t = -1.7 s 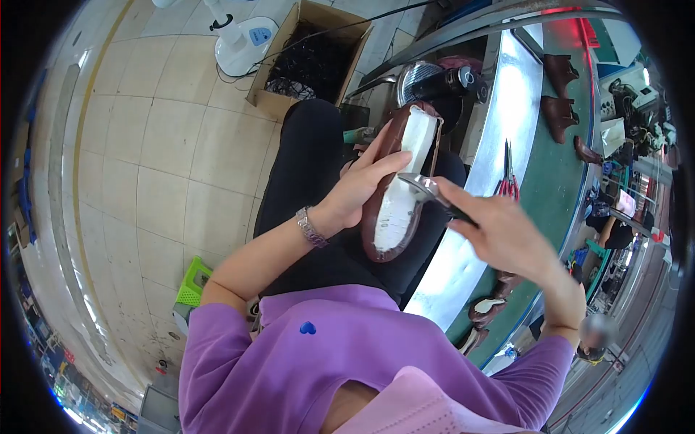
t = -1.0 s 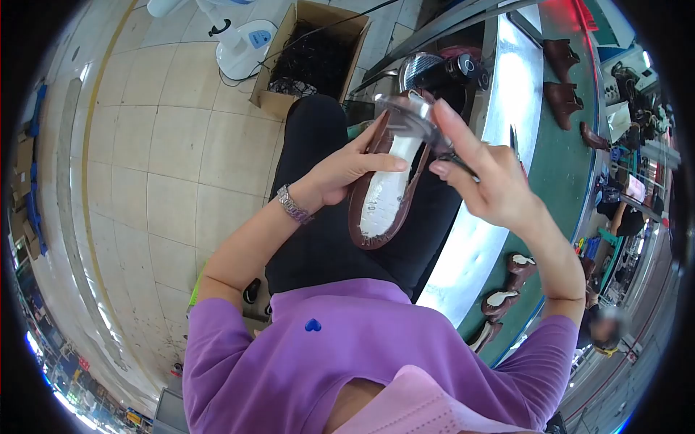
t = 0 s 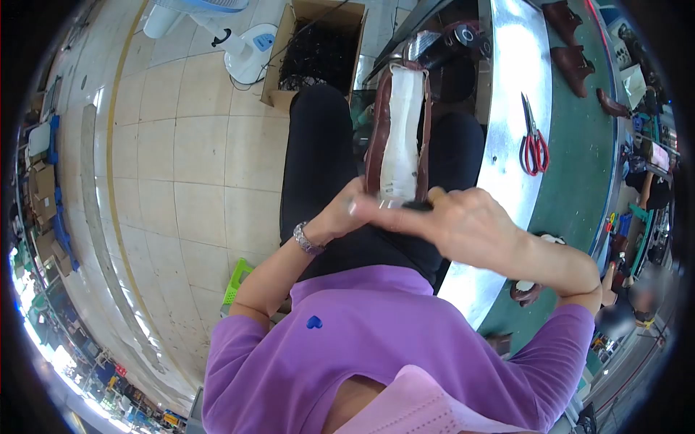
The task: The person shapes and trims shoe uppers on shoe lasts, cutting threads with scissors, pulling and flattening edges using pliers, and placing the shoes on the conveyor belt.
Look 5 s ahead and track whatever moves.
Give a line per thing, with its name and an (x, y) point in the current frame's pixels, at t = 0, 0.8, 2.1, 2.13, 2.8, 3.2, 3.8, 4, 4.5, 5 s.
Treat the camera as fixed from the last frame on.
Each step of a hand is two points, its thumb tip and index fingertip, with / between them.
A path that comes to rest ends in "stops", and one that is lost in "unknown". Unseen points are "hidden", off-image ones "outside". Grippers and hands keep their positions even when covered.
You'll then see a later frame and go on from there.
brown leather boot on a last: (399, 139) (435, 83) (431, 101) (431, 101) (428, 103) (448, 93) (423, 136) (382, 142) (402, 123) (416, 140)
green-handled lasting pliers: (402, 206) (507, 119) (507, 114) (512, 115) (504, 92) (463, 99) (495, 145) (470, 116) (514, 173) (496, 198)
left hand: (396, 201)/(405, 182) (474, 47)/(456, 46) (458, 122)/(473, 90) (459, 123)/(473, 90) (462, 122)/(469, 96) (427, 113)/(441, 78) (430, 149)/(392, 80) (413, 146)/(406, 118) (427, 200)/(408, 94) (450, 222)/(460, 129)
right hand: (428, 213)/(361, 204) (515, 137)/(512, 108) (509, 128)/(517, 93) (515, 127)/(523, 89) (498, 121)/(518, 70) (468, 124)/(477, 75) (498, 176)/(505, 133) (467, 153)/(488, 95) (504, 194)/(529, 169) (461, 237)/(505, 179)

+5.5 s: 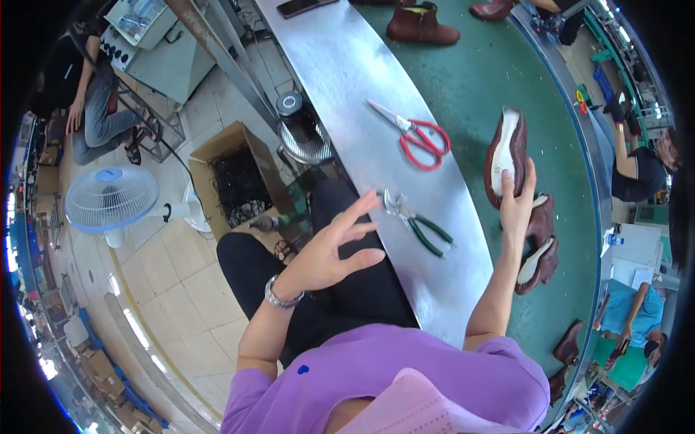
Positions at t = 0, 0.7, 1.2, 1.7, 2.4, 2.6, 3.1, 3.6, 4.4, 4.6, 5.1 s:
brown leather boot on a last: (506, 158) (519, 187) stops
green-handled lasting pliers: (413, 220) (413, 220) (413, 220) (413, 220) (413, 220) (413, 220) (413, 220) (413, 220) (413, 220) (409, 217) (274, 251)
brown leather boot on a last: (420, 26) (430, 39) (345, 286) (308, 296) (327, 309) (321, 311) (314, 292) (306, 293) (312, 275) (274, 276) (280, 258)
left hand: (380, 259)/(368, 191) (322, 258)/(322, 222) (351, 340)/(320, 271) (321, 341)/(283, 283) (306, 299)/(308, 289) (298, 296)/(302, 290) (289, 279)/(303, 279) (276, 289)/(292, 272) (329, 317)/(287, 260) (276, 304)/(250, 258) (246, 236)/(241, 223)
right hand: (507, 173)/(530, 159) (443, 19)/(440, 23) (330, 268)/(347, 282) (304, 320)/(289, 270) (320, 332)/(310, 285) (305, 335)/(303, 285) (305, 335)/(300, 267) (317, 333)/(302, 280) (368, 246)/(376, 213) (413, 232)/(419, 207) (269, 274)/(264, 233)

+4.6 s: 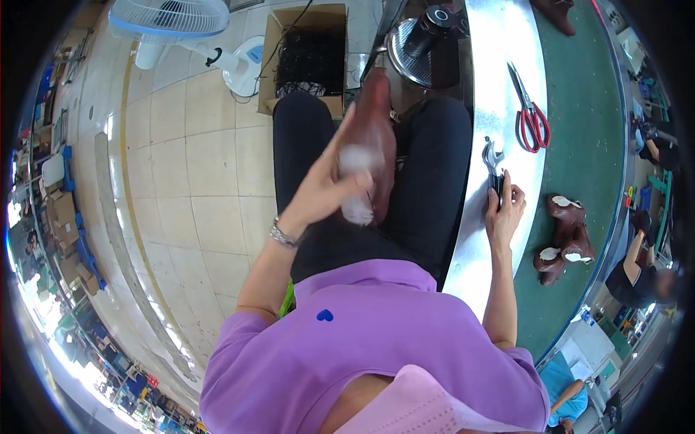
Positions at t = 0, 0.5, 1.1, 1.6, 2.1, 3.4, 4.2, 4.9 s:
green-handled lasting pliers: (495, 177) (427, 121) (399, 100) (408, 92) (386, 33) (501, 169) stops
brown leather boot on a last: (367, 152) (369, 137) (362, 130) (362, 126) (368, 128) (398, 49) (368, 140) (355, 138)
red-handled scissors: (529, 112) (529, 112) (529, 112) (529, 112) (529, 112) (525, 118) (391, 182) (530, 122)
thin black tie strap: hidden (380, 106) (367, 104) (361, 103) (366, 106) hidden (361, 97) (309, 137)
left hand: (375, 182)/(352, 118) (363, 93)/(348, 81) (353, 68)/(359, 55) (354, 54)/(360, 53) (352, 70)/(356, 60) (431, 161)/(456, 118) (359, 191)/(345, 182) (308, 136)/(299, 123)
right hand: (492, 192)/(509, 175) (424, 139)/(418, 98) (394, 112)/(393, 77) (409, 105)/(397, 63) (394, 75)/(354, 15) (527, 129)/(535, 125) (382, 194)/(395, 216) (517, 147)/(528, 133)

